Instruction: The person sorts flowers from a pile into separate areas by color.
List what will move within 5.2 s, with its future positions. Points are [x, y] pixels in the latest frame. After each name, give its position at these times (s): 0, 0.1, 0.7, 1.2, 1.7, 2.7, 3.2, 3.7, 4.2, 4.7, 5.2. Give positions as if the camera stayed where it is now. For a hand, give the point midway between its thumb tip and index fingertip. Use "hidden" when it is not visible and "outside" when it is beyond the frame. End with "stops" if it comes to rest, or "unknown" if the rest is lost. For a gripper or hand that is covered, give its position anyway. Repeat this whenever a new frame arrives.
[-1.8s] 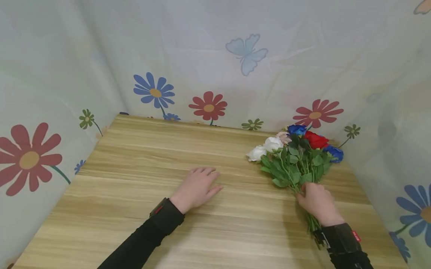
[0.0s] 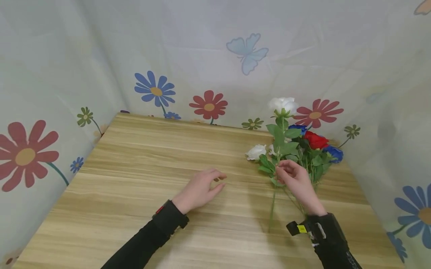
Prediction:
white rose: [281, 134] [280, 135] [259, 137] [250, 138] [242, 139] [186, 133] [153, 135] [145, 140] stops
left hand: [229, 179] [229, 180] [236, 181] [237, 181] [234, 181] [182, 171] [149, 168] [139, 172] [138, 171] [138, 164] [175, 158]
right hand: [277, 166] [273, 164] [250, 160] [241, 162] [237, 165] [239, 168] [239, 170] [239, 172] [239, 173] [242, 173] [257, 171]

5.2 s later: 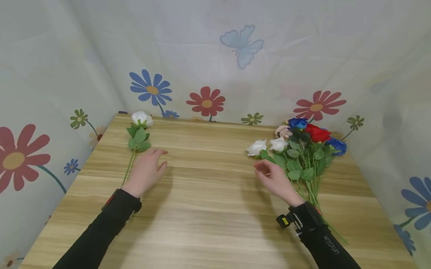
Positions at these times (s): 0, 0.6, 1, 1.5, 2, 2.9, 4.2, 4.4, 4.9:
red rose: [317, 147] [317, 147] [317, 147] [317, 147] [318, 148] [321, 147] [319, 123] [310, 122] [285, 129]
left hand: [173, 157] [218, 173] [230, 177] [232, 180] [232, 181] [231, 182] [228, 181] [228, 181] [233, 184]
right hand: [257, 167] [282, 171] [305, 175] [319, 182] [315, 187] [318, 183] [312, 162] [299, 160] [273, 160]

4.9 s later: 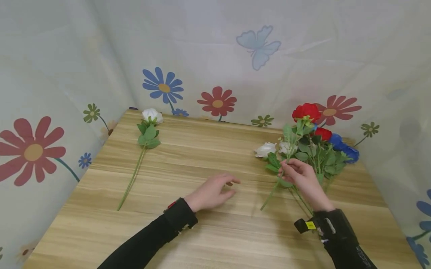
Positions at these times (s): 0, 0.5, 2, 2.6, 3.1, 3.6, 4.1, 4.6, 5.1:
red rose: [298, 133] [275, 135] [234, 136] [199, 135] [187, 133] [187, 137] [188, 141] stops
left hand: [241, 185] [251, 187] [235, 185] [207, 182] [188, 180] [182, 181] [181, 183] [182, 180] [183, 179]
right hand: [282, 164] [265, 163] [254, 166] [257, 169] [257, 170] [257, 173] stops

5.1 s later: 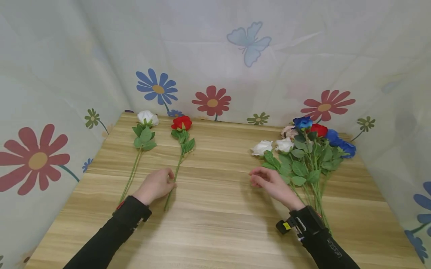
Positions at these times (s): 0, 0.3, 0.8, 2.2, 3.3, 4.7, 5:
blue rose: [304, 133] [304, 133] [304, 133] [304, 133] [305, 134] [310, 138] [313, 137]
left hand: [180, 179] [185, 173] [208, 166] [241, 179] [239, 182] stops
right hand: [253, 174] [254, 174] [263, 173] [315, 184] [318, 194] [323, 194] [324, 189]

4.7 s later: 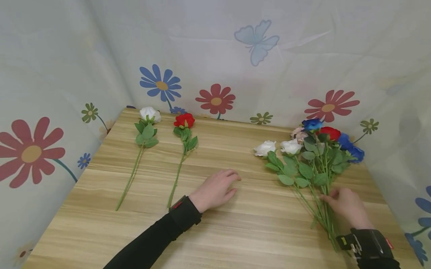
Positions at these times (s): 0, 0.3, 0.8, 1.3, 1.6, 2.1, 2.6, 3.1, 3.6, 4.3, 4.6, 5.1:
blue rose: [315, 139] [317, 138] [317, 131] [306, 125] [293, 125] [259, 130] [238, 135] [231, 141] stops
left hand: [241, 184] [242, 184] [241, 184] [237, 180] [233, 173] [224, 158] [219, 156] [220, 158] [223, 162] [220, 159] [219, 159] [223, 161]
right hand: [325, 195] [327, 190] [320, 185] [303, 180] [289, 179] [260, 180] [241, 183] [235, 184] [235, 184] [232, 184] [232, 182] [241, 175]

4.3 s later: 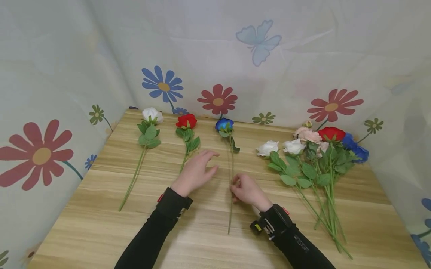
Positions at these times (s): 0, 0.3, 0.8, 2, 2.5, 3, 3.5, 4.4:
left hand: [222, 160] [221, 159] [225, 161] [251, 178] [264, 187] [271, 195] [274, 204] [273, 203]
right hand: [234, 184] [234, 182] [243, 176] [284, 184] [303, 191] [306, 199] [306, 203] [305, 199]

